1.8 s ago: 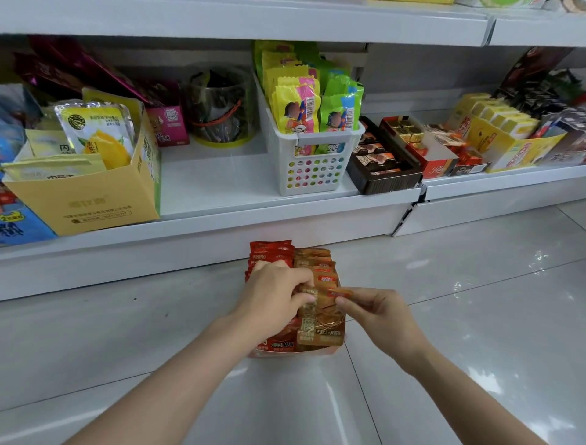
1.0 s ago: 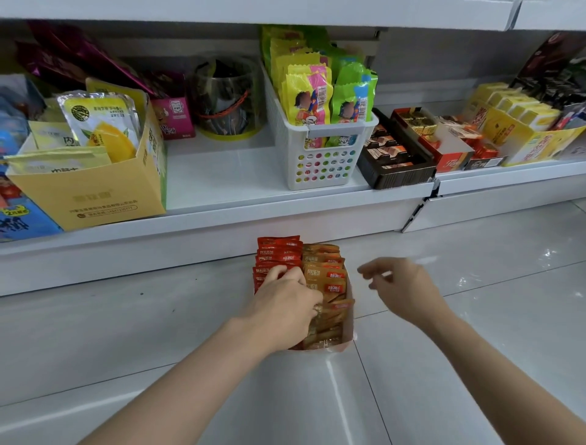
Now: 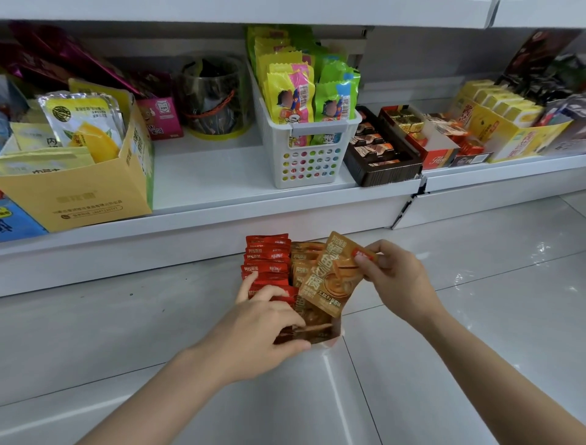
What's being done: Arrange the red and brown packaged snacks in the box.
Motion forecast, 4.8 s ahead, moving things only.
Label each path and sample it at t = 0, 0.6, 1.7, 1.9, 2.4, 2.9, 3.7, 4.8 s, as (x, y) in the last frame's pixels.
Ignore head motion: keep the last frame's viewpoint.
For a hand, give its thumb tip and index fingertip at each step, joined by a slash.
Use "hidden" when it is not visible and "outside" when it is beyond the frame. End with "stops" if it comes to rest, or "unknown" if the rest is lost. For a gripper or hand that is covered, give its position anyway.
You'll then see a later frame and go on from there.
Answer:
brown snack packet: (335, 273) (351, 282) (322, 283) (341, 275) (334, 261) (364, 268) (317, 299) hidden
left hand: (313, 336)/(311, 324) (313, 314)/(322, 324) (319, 273)/(330, 255) (307, 279)/(308, 271) (307, 288)/(314, 292) (322, 331)/(335, 304) (306, 314)/(300, 307) (307, 319)/(312, 311)
right hand: (355, 252)/(362, 264) (365, 248)/(366, 257) (320, 247)/(320, 259) (343, 253)/(332, 256) (342, 245)/(329, 246) (369, 241)/(348, 246) (321, 289)/(324, 294) (316, 281)/(318, 279)

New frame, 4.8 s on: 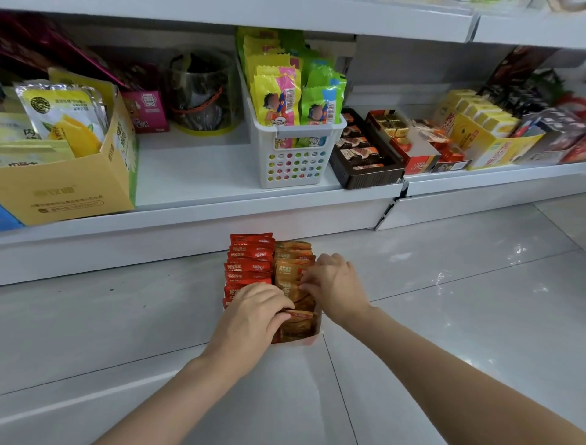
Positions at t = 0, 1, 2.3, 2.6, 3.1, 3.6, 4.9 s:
brown snack packet: (293, 283) (306, 267) (308, 270) (314, 266) (315, 256) (307, 267) (305, 301)
left hand: (288, 317)/(292, 309) (280, 287)/(290, 285) (296, 284)/(302, 260) (314, 279)/(321, 260) (290, 287)/(300, 279) (295, 280)/(308, 260) (291, 313)/(290, 307)
right hand: (299, 280)/(301, 278) (325, 227)/(324, 230) (330, 234)/(327, 232) (321, 244)/(314, 251) (332, 238)/(317, 239) (313, 230)/(308, 237) (306, 293)/(297, 288)

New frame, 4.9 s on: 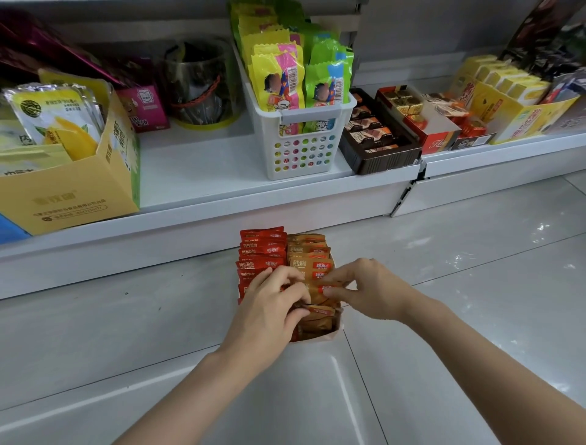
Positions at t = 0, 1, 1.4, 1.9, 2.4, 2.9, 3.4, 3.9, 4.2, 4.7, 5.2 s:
brown snack packet: (311, 271) (318, 267) (336, 262) (320, 264) (324, 255) (323, 261) (330, 248) (358, 230) (358, 236) (311, 287) (311, 288)
left hand: (308, 309)/(307, 304) (300, 312)/(300, 312) (294, 281)/(300, 282) (292, 280)/(302, 263) (308, 281)/(281, 243) (295, 280)/(306, 265) (305, 281)/(315, 260) (321, 297)/(326, 304) (313, 314)/(320, 313) (302, 319)/(290, 269) (299, 313)/(305, 274)
right hand: (323, 288)/(313, 282) (332, 244)/(335, 247) (350, 222)/(351, 222) (336, 221)/(331, 221) (339, 232)/(325, 235) (334, 237)/(325, 236) (306, 237)/(328, 227) (373, 218)/(361, 221) (377, 219)/(364, 228) (320, 286)/(314, 279) (324, 282)/(313, 278)

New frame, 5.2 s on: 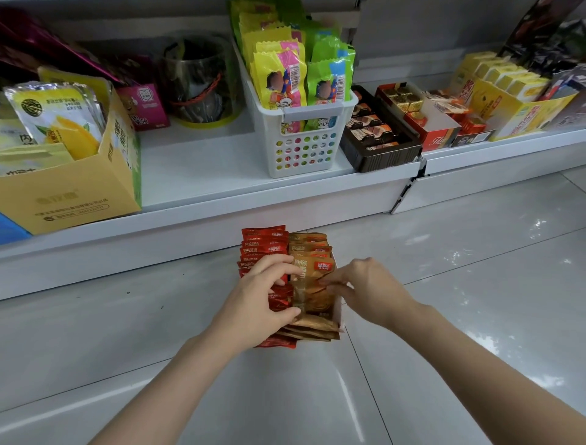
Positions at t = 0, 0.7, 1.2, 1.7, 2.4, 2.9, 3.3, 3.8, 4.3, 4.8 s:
brown snack packet: (311, 277) (311, 277) (309, 276) (322, 266) (333, 264) (326, 261) (329, 249) (308, 243) (330, 256) (342, 254)
left hand: (301, 310)/(307, 272) (302, 291)/(310, 294) (311, 299)/(316, 308) (310, 314)/(319, 311) (317, 289)/(318, 260) (329, 276)/(326, 249) (306, 278)/(319, 265) (299, 253)/(305, 236) (305, 271)/(308, 259) (332, 333)/(324, 316)
right hand: (326, 279)/(315, 275) (330, 269)/(320, 258) (320, 273)/(323, 266) (339, 251)/(335, 254) (348, 224)/(345, 235) (317, 233)/(310, 242) (348, 222)/(332, 228) (334, 223)/(343, 228) (353, 228)/(336, 235) (361, 237)/(359, 235)

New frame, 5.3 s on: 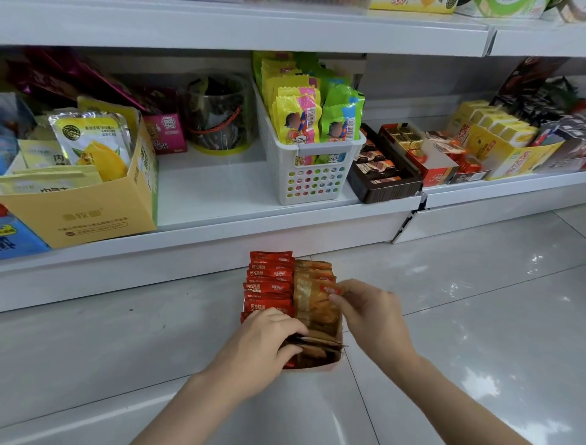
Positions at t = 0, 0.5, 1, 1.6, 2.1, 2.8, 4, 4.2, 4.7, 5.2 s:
brown snack packet: (318, 304) (319, 320) hidden hidden hidden hidden hidden hidden hidden hidden
brown snack packet: hidden hidden (313, 307) (354, 288) (333, 294) (325, 274) (325, 276) (337, 286) (338, 266) (319, 288)
left hand: (305, 341)/(314, 325) (317, 345)/(315, 292) (313, 335)/(318, 322) (335, 334)/(327, 342) (313, 301)/(324, 290) (308, 296)/(321, 284) (308, 292)/(319, 264) (341, 321)/(340, 286) (314, 307)/(311, 292) (317, 353)/(318, 334)
right hand: (331, 294)/(326, 294) (328, 316)/(311, 312) (320, 302)/(326, 297) (372, 256)/(372, 261) (356, 256)/(347, 264) (318, 268)/(322, 251) (325, 256)/(338, 251) (345, 255)/(323, 270) (355, 245)/(355, 247) (333, 272)/(329, 266)

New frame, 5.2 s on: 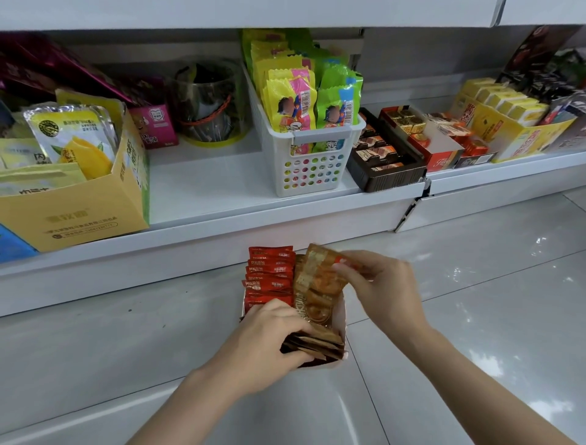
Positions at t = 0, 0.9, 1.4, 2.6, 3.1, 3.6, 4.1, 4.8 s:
brown snack packet: hidden (315, 292) (326, 293) (328, 277) (347, 270) (329, 277) (370, 262) (319, 290)
left hand: (320, 350)/(321, 330) (313, 341)/(309, 322) (327, 348)/(319, 320) (312, 299)/(317, 271) (322, 286)/(318, 267) (312, 290)/(326, 270) (343, 343)/(333, 325) (322, 353)/(326, 324)
right hand: (334, 266)/(330, 259) (331, 286)/(331, 274) (343, 270)/(344, 280) (344, 247)/(345, 240) (365, 240)/(342, 247) (342, 248)/(351, 243) (386, 238)/(372, 239) (331, 278)/(324, 272)

